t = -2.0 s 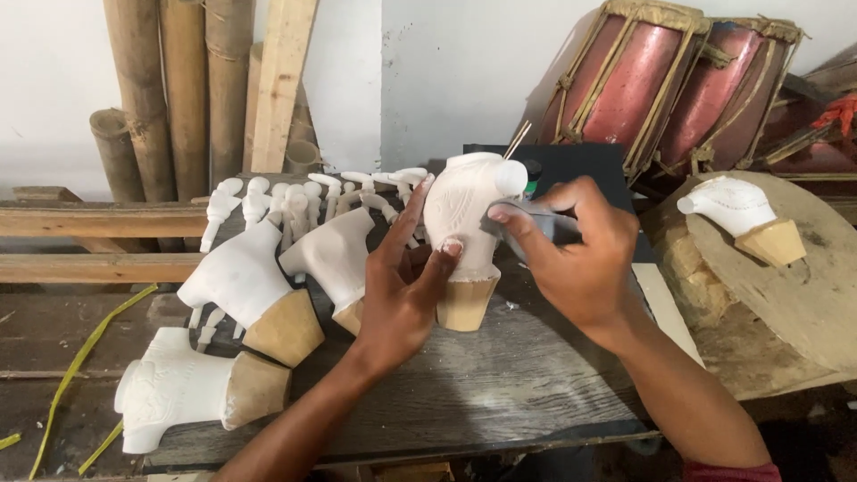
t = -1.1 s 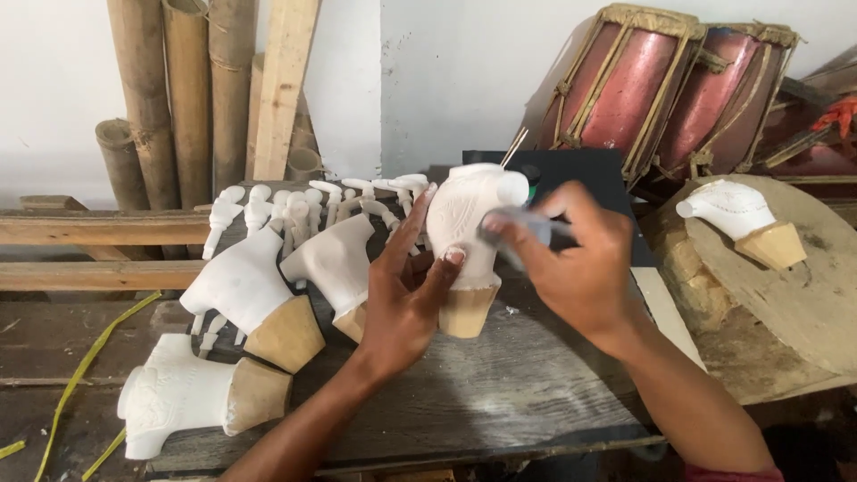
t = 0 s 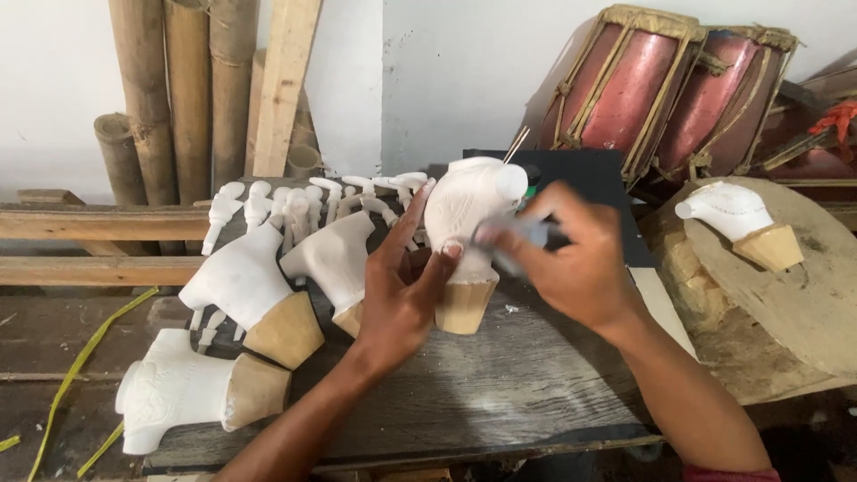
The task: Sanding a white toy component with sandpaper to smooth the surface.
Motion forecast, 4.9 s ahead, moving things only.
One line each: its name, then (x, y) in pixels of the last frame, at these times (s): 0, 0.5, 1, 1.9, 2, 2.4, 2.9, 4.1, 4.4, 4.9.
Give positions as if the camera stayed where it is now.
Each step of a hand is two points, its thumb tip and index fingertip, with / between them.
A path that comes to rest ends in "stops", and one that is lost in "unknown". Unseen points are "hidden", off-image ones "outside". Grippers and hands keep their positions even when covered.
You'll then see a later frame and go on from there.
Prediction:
white carved puppet torso with wooden base: (466, 234) (463, 232) (446, 230) (456, 222) (458, 221) (461, 220) (457, 218) (472, 228) (470, 229) (474, 216)
folded gray sandpaper: (514, 237) (526, 220) (523, 231) (529, 224) (530, 225) (531, 219) (526, 218) (519, 244) (518, 248) (519, 232)
left hand: (457, 247)/(426, 181) (455, 241)/(429, 182) (455, 236)/(440, 184) (444, 240)/(412, 174) (433, 240)/(414, 173) (459, 252)/(463, 206) (443, 251)/(444, 194) (449, 256)/(430, 185) (449, 255)/(427, 184) (495, 282)/(449, 164)
right hand: (486, 241)/(514, 237) (500, 214)/(533, 208) (506, 219)/(517, 219) (513, 205)/(526, 209) (513, 209)/(526, 208) (505, 215)/(522, 211) (503, 208)/(519, 211) (507, 219)/(518, 237) (511, 217)/(520, 243) (508, 227)/(528, 226)

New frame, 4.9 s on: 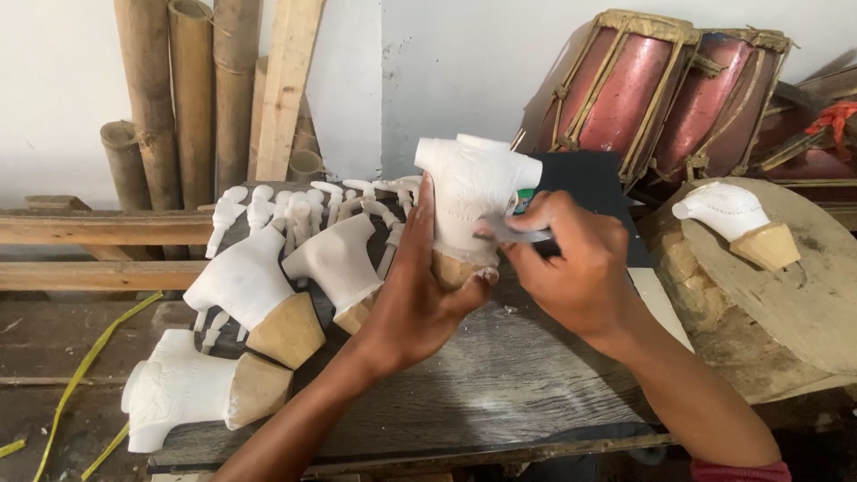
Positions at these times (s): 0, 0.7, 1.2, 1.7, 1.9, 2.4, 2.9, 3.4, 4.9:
folded gray sandpaper: (514, 230) (505, 228) (489, 240) (508, 219) (521, 216) (518, 213) (519, 236) (508, 236) (512, 219)
left hand: (492, 279)/(446, 165) (485, 293)/(423, 172) (487, 298)/(427, 180) (492, 284)/(434, 176) (501, 286)/(439, 174) (495, 285)/(431, 171) (499, 279)/(441, 167) (488, 274)/(432, 179) (486, 298)/(424, 182)
right hand: (504, 225)/(523, 224) (490, 230)/(507, 232) (490, 235)/(503, 239) (480, 219)/(519, 216) (495, 208)/(528, 212) (488, 212)/(525, 211) (490, 237)/(523, 237) (484, 237)/(516, 230) (484, 214)/(518, 216)

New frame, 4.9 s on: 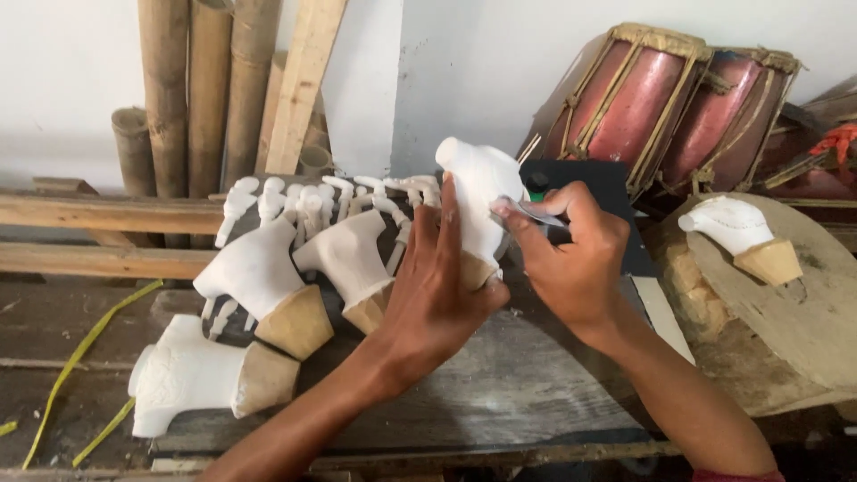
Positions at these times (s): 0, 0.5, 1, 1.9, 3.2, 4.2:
folded gray sandpaper: (530, 214) (515, 226) (524, 227) (575, 207) (545, 245) (539, 243)
left hand: (498, 292)/(445, 172) (497, 283)/(457, 173) (501, 289)/(468, 168) (512, 276)/(449, 163) (446, 225)/(445, 169) (445, 214)/(433, 166)
right hand: (502, 207)/(536, 211) (490, 227)/(514, 224) (504, 232)/(525, 225) (553, 199)/(582, 200) (535, 240)/(556, 246) (530, 233)/(542, 240)

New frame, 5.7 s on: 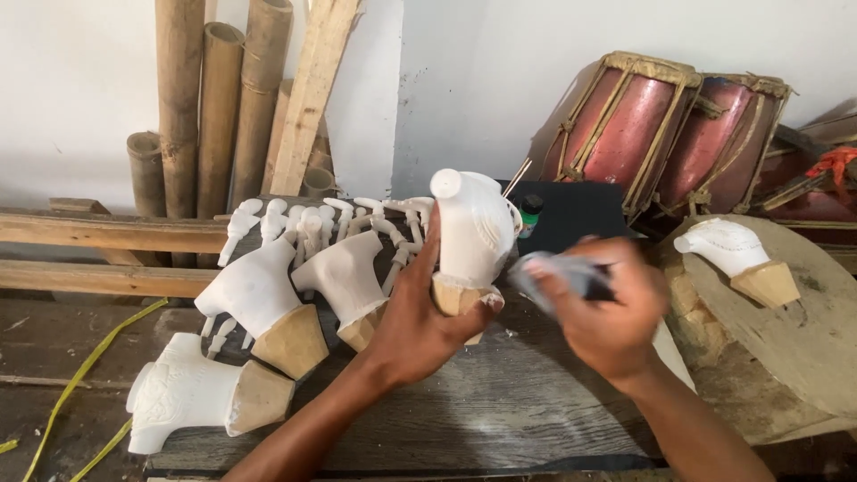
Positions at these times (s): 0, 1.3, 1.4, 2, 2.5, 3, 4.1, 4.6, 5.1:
folded gray sandpaper: (556, 276) (521, 264) (524, 253) (526, 248) (521, 261) (506, 259) (502, 264) (504, 259) (553, 211)
left hand: (497, 304)/(449, 207) (505, 310)/(459, 198) (499, 301)/(454, 200) (506, 305)/(478, 213) (505, 295)/(446, 197) (488, 309)/(444, 195) (483, 311)/(430, 201) (483, 318)/(426, 206) (493, 312)/(440, 201)
right hand: (543, 264)/(561, 265) (488, 263)/(516, 263) (496, 246)/(527, 253) (497, 240)/(537, 255) (497, 260)/(525, 269) (478, 258)/(515, 262) (468, 259)/(508, 269) (479, 256)/(505, 262) (544, 195)/(563, 213)

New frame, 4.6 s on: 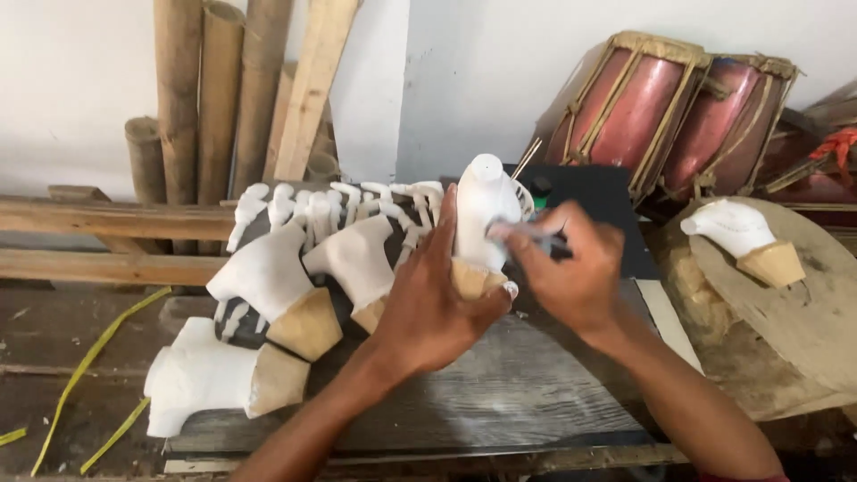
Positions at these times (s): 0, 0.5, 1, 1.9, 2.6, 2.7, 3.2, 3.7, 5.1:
white carved puppet torso with wooden base: (483, 234) (489, 233) (488, 244) (492, 255) (489, 273) (489, 273) (488, 273) (487, 273) (483, 238)
folded gray sandpaper: (525, 237) (571, 189) (550, 229) (551, 246) (551, 269) (552, 269) (547, 274) (546, 268) (554, 215)
left hand: (504, 295)/(445, 184) (517, 288)/(461, 179) (499, 258)/(472, 193) (510, 262)/(509, 223) (483, 276)/(484, 247) (469, 277)/(473, 251) (513, 278)/(497, 241) (514, 291)/(493, 236) (459, 201)/(489, 196)
right hand: (499, 235)/(525, 240) (563, 173)/(581, 192) (538, 210)/(546, 223) (537, 226)/(547, 234) (547, 249)/(539, 258) (550, 249)/(542, 258) (553, 251)/(543, 258) (551, 250)/(541, 258) (530, 202)/(553, 220)

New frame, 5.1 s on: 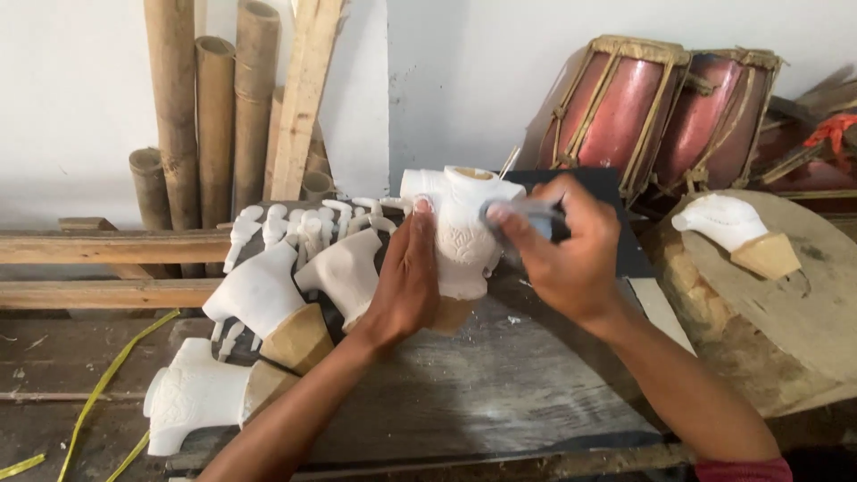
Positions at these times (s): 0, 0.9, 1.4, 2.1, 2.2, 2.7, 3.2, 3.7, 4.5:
folded gray sandpaper: (521, 218) (519, 230) (504, 238) (508, 227) (509, 223) (506, 227) (539, 204) (496, 234) (514, 222)
left hand: (430, 210)/(464, 203) (427, 198)/(461, 210) (428, 199)/(460, 215) (427, 199)/(459, 198) (426, 206)/(460, 204) (417, 214)/(439, 212) (466, 219)/(474, 228) (454, 226)/(427, 215) (455, 224)/(441, 202)
right hand: (496, 207)/(522, 223) (487, 215)/(511, 233) (470, 224)/(496, 236) (466, 217)/(496, 230) (470, 213)/(500, 227) (469, 215)/(501, 230) (529, 182)/(544, 201) (455, 219)/(488, 231) (489, 203)/(520, 224)

